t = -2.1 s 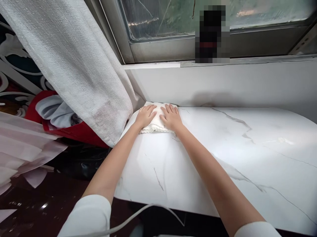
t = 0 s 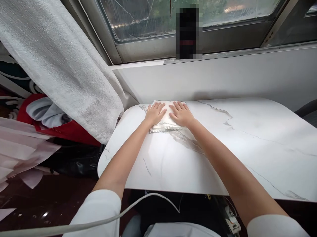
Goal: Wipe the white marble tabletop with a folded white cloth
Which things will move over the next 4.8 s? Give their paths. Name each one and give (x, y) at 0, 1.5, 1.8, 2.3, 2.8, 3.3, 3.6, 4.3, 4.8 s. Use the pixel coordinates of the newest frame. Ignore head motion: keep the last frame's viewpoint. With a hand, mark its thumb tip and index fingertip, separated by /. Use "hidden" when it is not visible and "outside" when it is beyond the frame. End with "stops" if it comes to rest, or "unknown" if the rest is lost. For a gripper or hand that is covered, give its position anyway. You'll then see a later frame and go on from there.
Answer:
folded white cloth: (167, 117) (186, 130) (190, 145) (204, 175) (205, 151) (200, 120) (199, 113) (207, 112) (216, 123)
left hand: (166, 109)/(166, 105) (183, 123)/(181, 114) (186, 137)/(183, 126) (201, 166)/(196, 147) (204, 143)/(199, 129) (197, 112)/(195, 106) (196, 105)/(194, 100) (206, 104)/(201, 100) (215, 115)/(209, 108)
right hand: (171, 113)/(170, 106) (190, 126)/(188, 116) (193, 141)/(190, 128) (210, 172)/(207, 152) (210, 147)/(206, 133) (201, 112)/(199, 107) (200, 105)/(198, 102) (208, 104)/(205, 100) (217, 115)/(215, 110)

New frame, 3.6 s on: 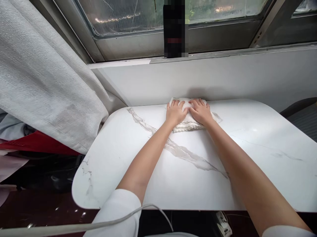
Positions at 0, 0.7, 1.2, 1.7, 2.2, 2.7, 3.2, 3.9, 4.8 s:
folded white cloth: (189, 115) (198, 114) (206, 126) (220, 155) (244, 186) (243, 163) (229, 127) (227, 114) (238, 127)
left hand: (186, 107)/(184, 102) (196, 107)/(192, 101) (205, 118)/(199, 111) (220, 146)/(211, 131) (249, 180)/(234, 154) (247, 156)/(238, 138) (229, 120)/(223, 112) (226, 106)/(221, 101) (240, 121)/(232, 112)
right hand: (190, 107)/(188, 104) (198, 106)/(196, 102) (207, 118)/(205, 112) (222, 143)/(217, 133) (245, 172)/(238, 153) (245, 149)/(240, 138) (230, 117)/(225, 112) (228, 105)/(225, 100) (242, 119)/(237, 113)

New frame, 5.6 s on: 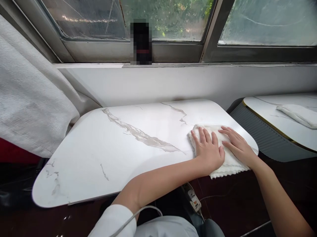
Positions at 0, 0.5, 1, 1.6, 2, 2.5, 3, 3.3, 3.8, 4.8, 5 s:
folded white cloth: (220, 151) (225, 144) (213, 124) (208, 110) (209, 111) (218, 120) (226, 135) (228, 141) (227, 144) (200, 116) (195, 111)
left hand: (222, 145)/(213, 132) (228, 138)/(219, 127) (213, 118)/(207, 111) (207, 104)/(202, 100) (209, 105)/(204, 100) unknown
right hand: (222, 140)/(217, 133) (228, 134)/(223, 127) (214, 116)/(210, 111) (208, 104)/(204, 99) (210, 104)/(207, 100) (219, 112)/(216, 107) (228, 126)/(224, 118) (229, 132)/(226, 123) (228, 135)/(225, 127) (201, 110)/(201, 106) (196, 105)/(196, 101)

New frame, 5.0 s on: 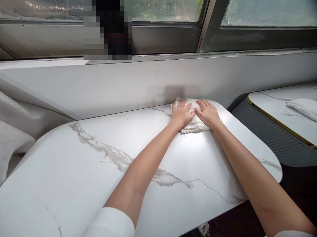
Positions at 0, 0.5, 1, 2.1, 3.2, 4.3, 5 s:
folded white cloth: (195, 116) (188, 114) (188, 121) (180, 191) (161, 128) (155, 121) (158, 157)
left hand: (193, 111)/(191, 104) (188, 107)/(185, 102) (186, 116)/(182, 109) (179, 184)/(172, 160) (158, 120)/(157, 116) (151, 114)/(151, 110) (152, 150)/(150, 138)
right hand: (196, 109)/(195, 103) (190, 106)/(189, 100) (189, 114)/(188, 107) (181, 177)/(179, 153) (162, 120)/(162, 113) (155, 113)/(156, 106) (157, 148)/(157, 133)

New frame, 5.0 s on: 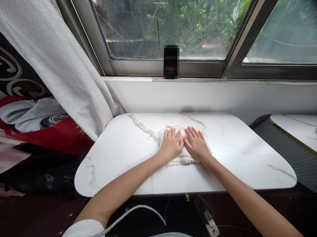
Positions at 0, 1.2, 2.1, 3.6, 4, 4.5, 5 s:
folded white cloth: (184, 145) (160, 137) (151, 122) (124, 179) (124, 156) (129, 126) (127, 122)
left hand: (181, 139)/(180, 132) (156, 128)/(159, 125) (150, 114)/(152, 112) (120, 166)/(126, 155) (121, 146)/(127, 140) (128, 119)/(132, 116) (124, 115)/(128, 113)
right hand: (185, 138)/(185, 130) (161, 129)/(163, 123) (154, 115)/(155, 112) (122, 171)/(128, 153) (124, 148)/(128, 138) (130, 121)/(131, 116) (126, 118)/(129, 112)

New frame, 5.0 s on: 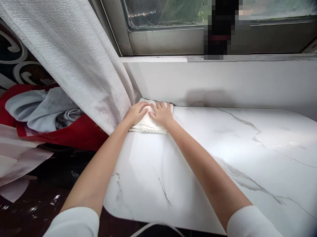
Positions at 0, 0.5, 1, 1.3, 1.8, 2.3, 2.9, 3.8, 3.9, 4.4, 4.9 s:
folded white cloth: (150, 117) (145, 129) (136, 164) (133, 188) (137, 167) (146, 133) (153, 117) (157, 129) (158, 132) (163, 173) (169, 199)
left hand: (147, 109)/(150, 107) (141, 121)/(144, 117) (132, 153)/(137, 143) (125, 175)/(130, 160) (130, 156)/(133, 146) (142, 124)/(145, 119) (150, 109)/(153, 105) (154, 119)/(158, 115) (154, 124)/(157, 118) (157, 162)/(159, 149) (162, 182)/(163, 164)
right hand: (150, 112)/(151, 105) (145, 125)/(146, 116) (137, 158)/(139, 141) (130, 184)/(133, 159) (136, 163)/(134, 146) (146, 128)/(146, 119) (154, 111)/(154, 105) (159, 123)/(159, 114) (160, 128)/(159, 118) (164, 168)/(162, 149) (169, 191)/(163, 166)

